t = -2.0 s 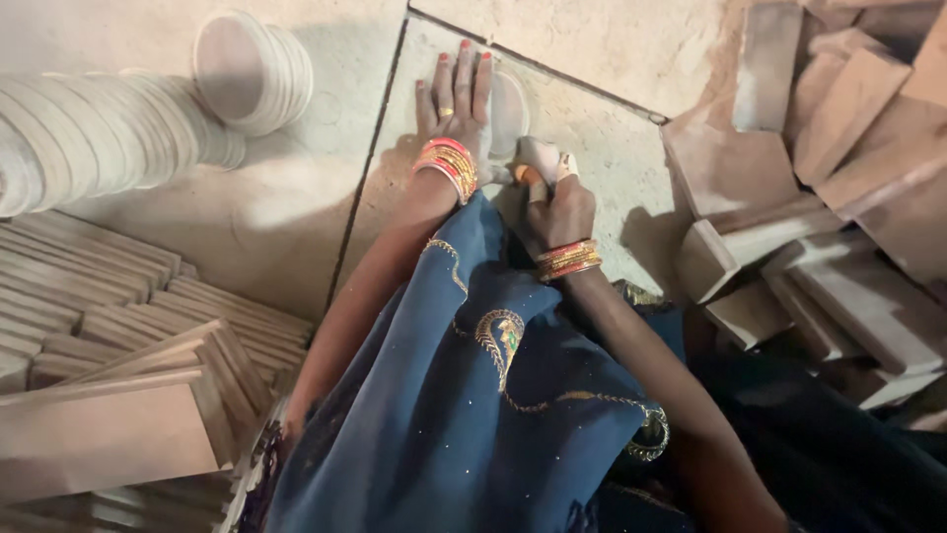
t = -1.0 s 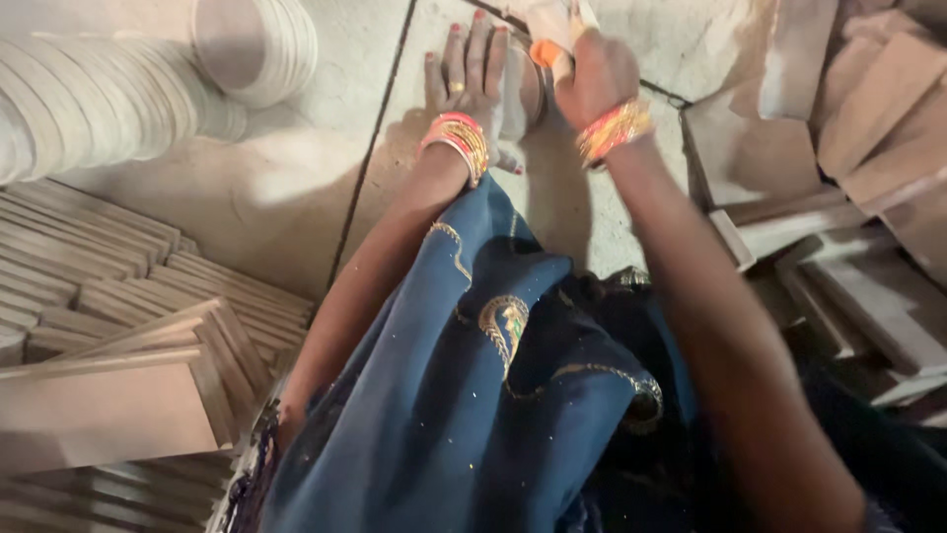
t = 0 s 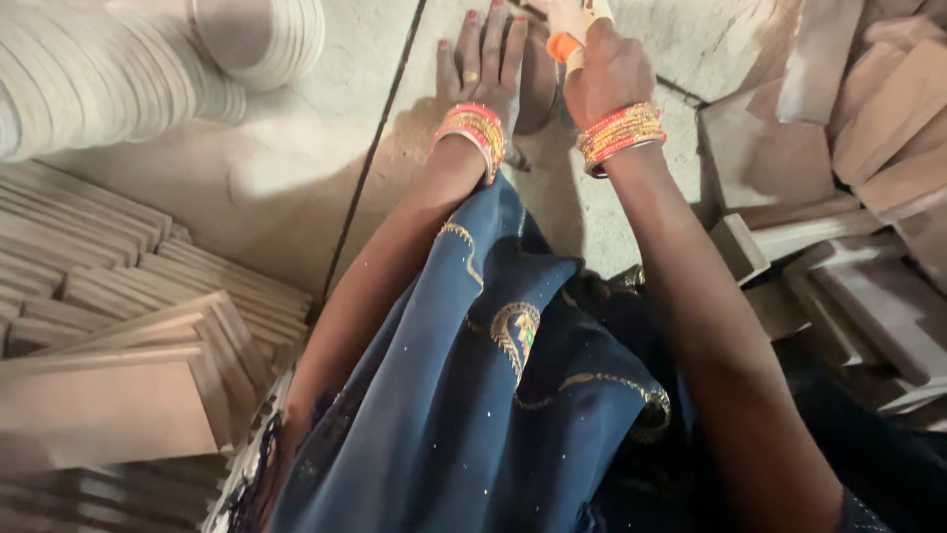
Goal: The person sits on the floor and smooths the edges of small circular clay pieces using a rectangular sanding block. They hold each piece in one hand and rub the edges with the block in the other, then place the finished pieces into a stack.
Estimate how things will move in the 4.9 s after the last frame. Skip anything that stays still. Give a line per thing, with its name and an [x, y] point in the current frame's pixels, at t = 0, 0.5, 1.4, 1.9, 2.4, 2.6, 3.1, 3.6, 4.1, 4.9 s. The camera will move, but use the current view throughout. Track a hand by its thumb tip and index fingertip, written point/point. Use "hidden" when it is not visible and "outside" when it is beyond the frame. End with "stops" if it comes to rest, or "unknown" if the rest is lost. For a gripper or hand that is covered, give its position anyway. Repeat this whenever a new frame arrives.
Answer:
rectangular sanding block: [567, 16] [585, 100] [583, 103] [595, 96] [583, 103] [571, 46] [563, 122] [579, 61] [567, 70] [581, 123]
left hand: [516, 160]/[513, 14] [509, 114]/[517, 5] [500, 125]/[513, 11] [501, 119]/outside [499, 153]/[512, 17] [496, 171]/[505, 28] [488, 130]/[505, 10] [501, 116]/outside [488, 133]/[507, 20] [503, 82]/[517, 14]
right hand: [589, 67]/[596, 57] [585, 124]/[599, 138] [567, 125]/[582, 146] [570, 116]/[594, 105] [565, 122]/[586, 136] [574, 72]/[596, 73] [548, 140]/[571, 134] [574, 99]/[590, 103] [563, 123]/[562, 104] [555, 137]/[577, 117]

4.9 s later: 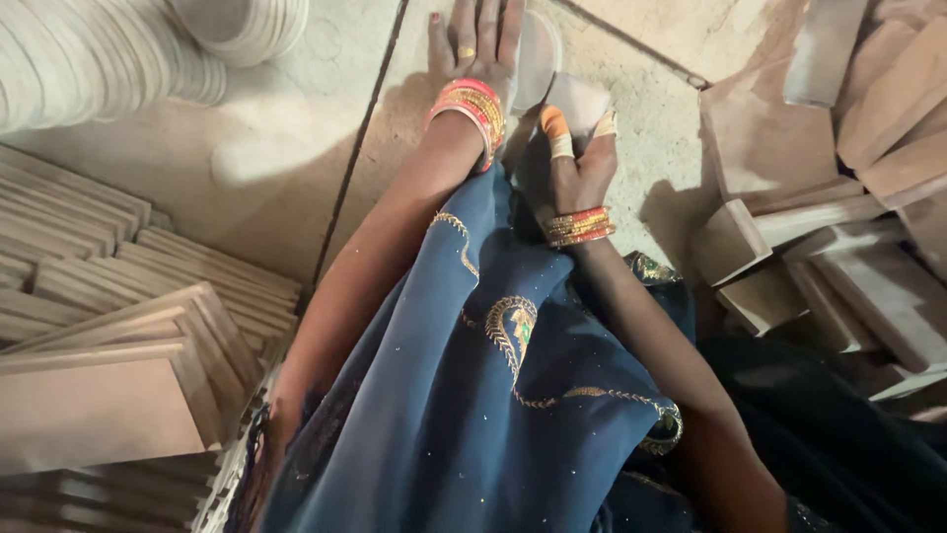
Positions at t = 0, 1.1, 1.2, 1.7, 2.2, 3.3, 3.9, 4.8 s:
rectangular sanding block: [579, 104] [591, 117] [592, 112] [588, 78] [583, 93] [545, 18] [587, 86] [574, 83]
left hand: [497, 60]/outside [490, 90]/outside [494, 62]/outside [499, 67]/outside [493, 102]/outside [528, 121]/[500, 1] [518, 120]/[507, 3] [518, 117]/[509, 4]
right hand: [552, 118]/[574, 97] [562, 128]/[581, 119] [563, 119]/[583, 108] [568, 98]/[589, 97] [561, 97]/[586, 86] [567, 49]/[577, 40] [569, 100]/[587, 80] [570, 108]/[585, 100]

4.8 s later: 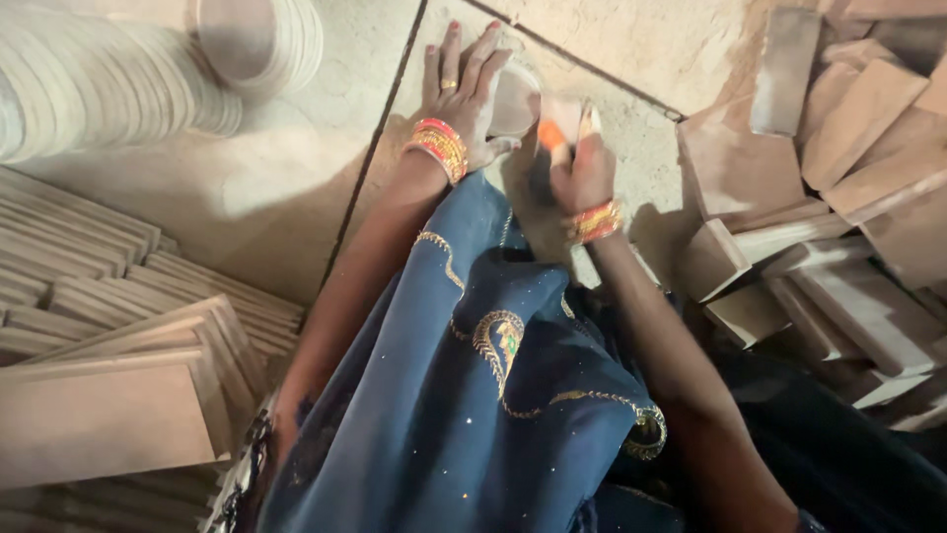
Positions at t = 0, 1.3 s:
right hand: [560, 140]/[574, 133] [577, 140]/[562, 116]

